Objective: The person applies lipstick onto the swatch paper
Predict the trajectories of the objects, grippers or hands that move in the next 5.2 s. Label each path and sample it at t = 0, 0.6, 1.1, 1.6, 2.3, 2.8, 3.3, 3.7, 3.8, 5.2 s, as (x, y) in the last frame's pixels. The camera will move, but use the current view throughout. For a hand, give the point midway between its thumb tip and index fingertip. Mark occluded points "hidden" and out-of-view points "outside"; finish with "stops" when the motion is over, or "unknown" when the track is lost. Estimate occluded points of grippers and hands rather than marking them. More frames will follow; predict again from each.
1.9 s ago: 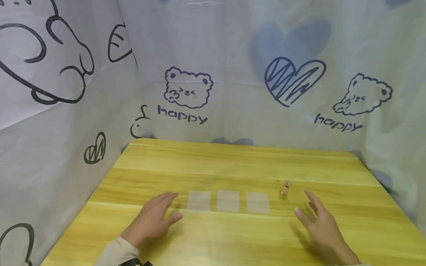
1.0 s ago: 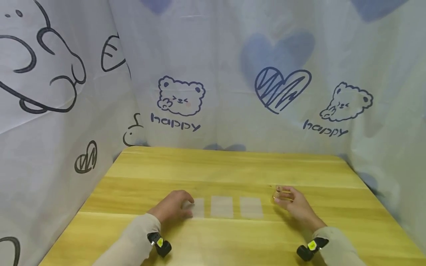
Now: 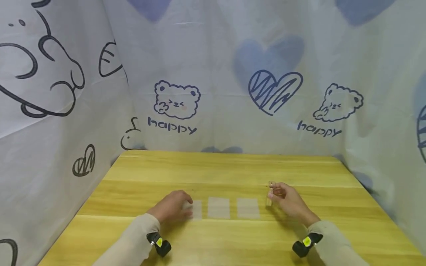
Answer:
silver lipstick tube: (270, 197) (263, 197) (252, 201) (243, 204) (236, 205) (241, 202) (247, 197) (248, 197) (248, 197) (242, 198)
clear lipstick cap: (272, 187) (259, 190) (245, 198) (235, 202) (226, 204) (218, 202) (219, 203) (214, 208) (212, 211) (211, 226)
left hand: (193, 204) (206, 199) (216, 196) (223, 196) (225, 204) (219, 200) (214, 202) (211, 210) (210, 213) (220, 201)
right hand: (264, 188) (254, 192) (243, 196) (238, 200) (233, 203) (238, 199) (245, 195) (245, 195) (245, 196) (238, 197)

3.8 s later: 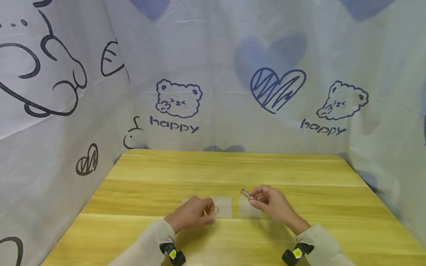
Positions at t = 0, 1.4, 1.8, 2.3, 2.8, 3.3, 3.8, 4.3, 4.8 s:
silver lipstick tube: (250, 197) (244, 197) (241, 200) (238, 199) (235, 197) stops
clear lipstick cap: (214, 211) (213, 226) stops
left hand: (212, 213) (222, 200) (231, 190) (230, 192) (228, 187) (229, 187) (230, 188) (226, 190) (207, 195)
right hand: (247, 195) (240, 197) (235, 198) (234, 196) stops

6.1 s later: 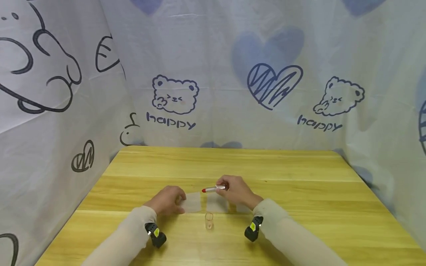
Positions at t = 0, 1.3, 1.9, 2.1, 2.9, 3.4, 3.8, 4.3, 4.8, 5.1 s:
silver lipstick tube: (215, 188) (200, 188) (200, 189) (199, 189) (197, 195) (195, 202) (195, 202) (202, 194) (213, 188) (220, 185)
left hand: (185, 202) (183, 199) (184, 199) (183, 199) (184, 198) (184, 198) (183, 198) (183, 198) (187, 194) (193, 192)
right hand: (215, 185) (199, 183) (198, 185) (197, 184) (196, 191) (194, 198) (194, 197) (200, 190) (211, 184) (218, 182)

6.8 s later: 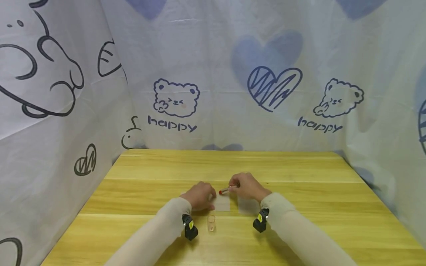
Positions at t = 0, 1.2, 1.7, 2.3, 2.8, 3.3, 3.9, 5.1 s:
silver lipstick tube: (229, 189) (229, 192) (229, 197) (230, 200) (232, 195) (241, 191) (253, 191) (255, 191)
left hand: (214, 199) (215, 199) (215, 199) (214, 199) (216, 198) (224, 194) (239, 203) (239, 209)
right hand: (227, 186) (226, 187) (226, 193) (227, 195) (230, 191) (238, 188) (250, 187) (252, 188)

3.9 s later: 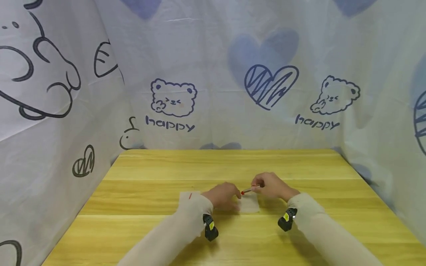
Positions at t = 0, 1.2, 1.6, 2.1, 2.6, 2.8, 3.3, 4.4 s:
silver lipstick tube: (252, 189) (254, 189) (254, 192) (255, 199) (255, 201) (255, 201) (255, 194) (233, 191)
left hand: (238, 201) (238, 207) (238, 206) (237, 207) (238, 207) (237, 207) (236, 203) (225, 183)
right hand: (248, 185) (250, 186) (250, 188) (252, 195) (252, 196) (252, 196) (252, 189) (234, 183)

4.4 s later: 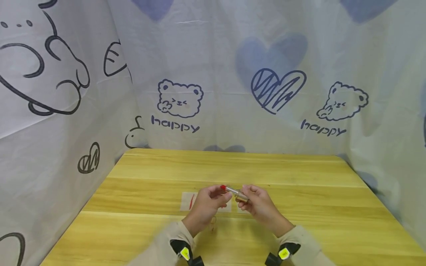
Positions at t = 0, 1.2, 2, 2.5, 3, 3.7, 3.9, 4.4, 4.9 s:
silver lipstick tube: (236, 194) (232, 194) (234, 193) (232, 194) (233, 194) (239, 195) (240, 197) (239, 201) (240, 202)
left hand: (229, 186) (228, 186) (228, 185) (227, 186) (226, 187) (220, 192) (218, 202) (214, 222) (213, 222)
right hand: (238, 186) (233, 187) (234, 187) (232, 191) (232, 195) (239, 194) (241, 196) (240, 200) (241, 200)

